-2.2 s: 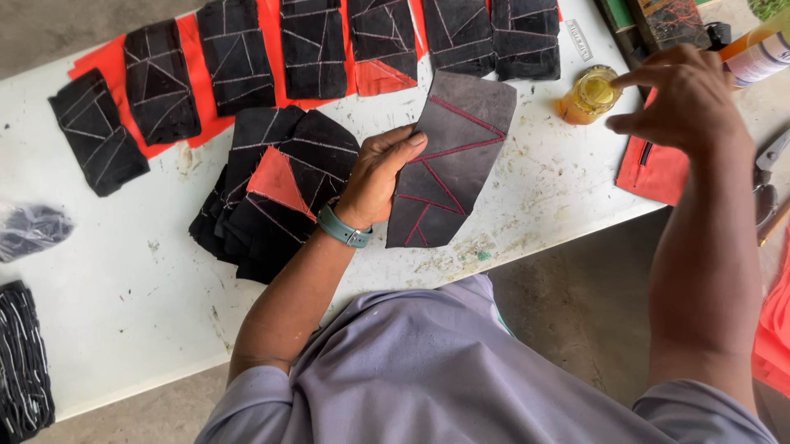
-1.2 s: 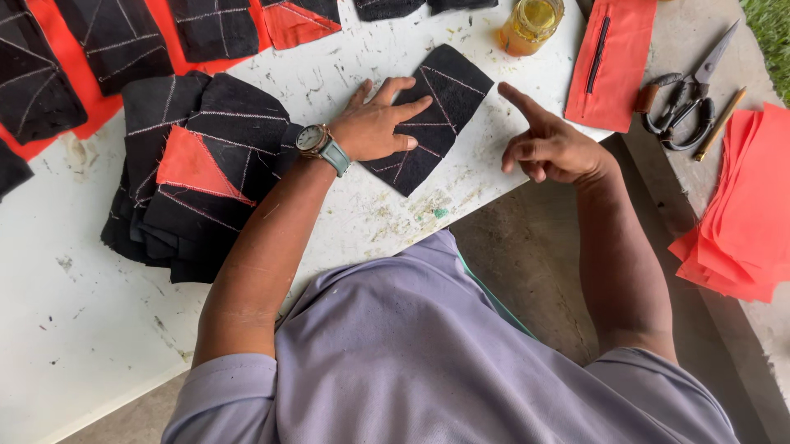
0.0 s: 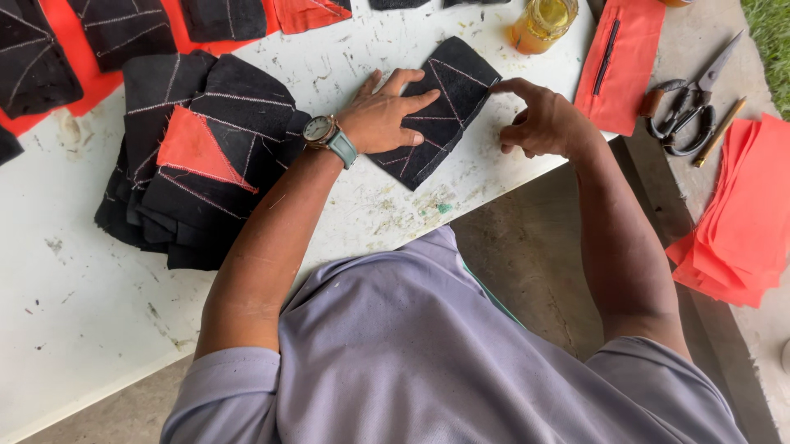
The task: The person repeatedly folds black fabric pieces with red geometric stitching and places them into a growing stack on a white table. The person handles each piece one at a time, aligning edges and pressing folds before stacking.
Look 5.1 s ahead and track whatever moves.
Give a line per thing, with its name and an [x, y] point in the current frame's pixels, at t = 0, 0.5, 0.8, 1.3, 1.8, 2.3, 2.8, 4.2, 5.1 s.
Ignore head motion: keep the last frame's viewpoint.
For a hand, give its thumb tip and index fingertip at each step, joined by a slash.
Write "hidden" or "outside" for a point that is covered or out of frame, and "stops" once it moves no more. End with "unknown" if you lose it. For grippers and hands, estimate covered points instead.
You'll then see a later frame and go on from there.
black fabric piece with red geometric stitching: [434, 112] [432, 109] [434, 110] [432, 107] [420, 124] [422, 102] [415, 83] [418, 86] [445, 98]
left hand: [419, 142]/[435, 94] [420, 142]/[433, 95] [419, 142]/[434, 95] [417, 138]/[432, 91] [420, 140]/[412, 101] [428, 146]/[427, 114] [419, 138]/[434, 101] [423, 139]/[433, 104] [424, 128]/[441, 97]
right hand: [513, 134]/[498, 86] [498, 158]/[489, 82] [476, 180]/[459, 107] [455, 195]/[422, 161] [514, 125]/[513, 84] [539, 64]/[540, 20] [520, 174]/[497, 98] [512, 146]/[505, 114] [589, 105]/[576, 42]

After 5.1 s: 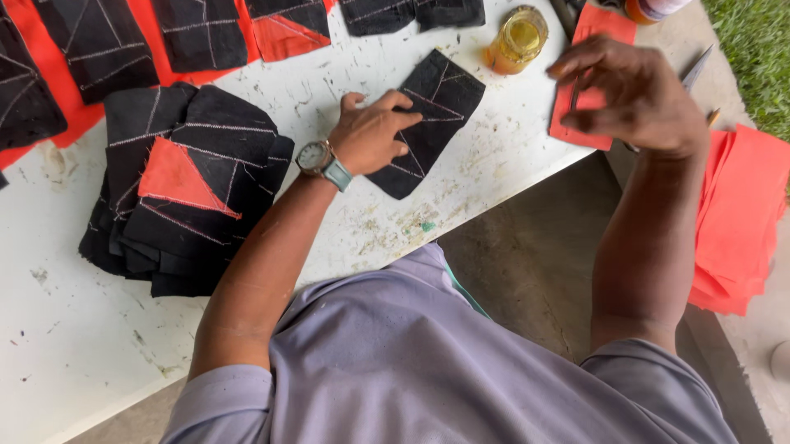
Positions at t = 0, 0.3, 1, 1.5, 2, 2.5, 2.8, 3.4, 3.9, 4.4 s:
black fabric piece with red geometric stitching: [421, 125] [418, 122] [418, 123] [419, 128] [422, 122] [422, 118] [419, 121] [409, 127] [401, 116] [392, 107]
left hand: [402, 154]/[417, 124] [403, 153]/[416, 122] [401, 152]/[414, 122] [403, 155]/[415, 124] [403, 152]/[416, 124] [403, 150]/[416, 121] [402, 153]/[415, 124] [418, 155]/[399, 135] [416, 152]/[398, 129] [410, 144]/[395, 110]
right hand: [557, 130]/[540, 73] [488, 165]/[481, 89] [463, 196]/[438, 143] [480, 175]/[454, 114] [445, 207]/[414, 159] [434, 219]/[401, 198] [482, 145]/[456, 111] [527, 74]/[524, 47] [533, 64]/[538, 42] [463, 211]/[462, 134]

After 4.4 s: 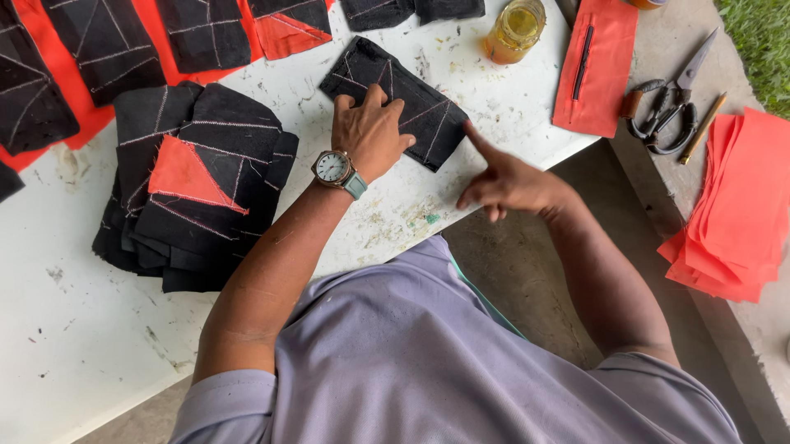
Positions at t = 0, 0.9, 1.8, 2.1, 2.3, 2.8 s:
black fabric piece with red geometric stitching: [395, 104] [393, 96] [387, 7] outside outside outside
left hand: [412, 140]/[398, 106] [408, 125]/[393, 94] [388, 44]/outside outside outside outside
right hand: [466, 206]/[464, 130] [467, 212]/[431, 157] [470, 205]/[467, 152] [485, 202]/[497, 151] [487, 203]/[499, 156] [478, 196]/[489, 151]

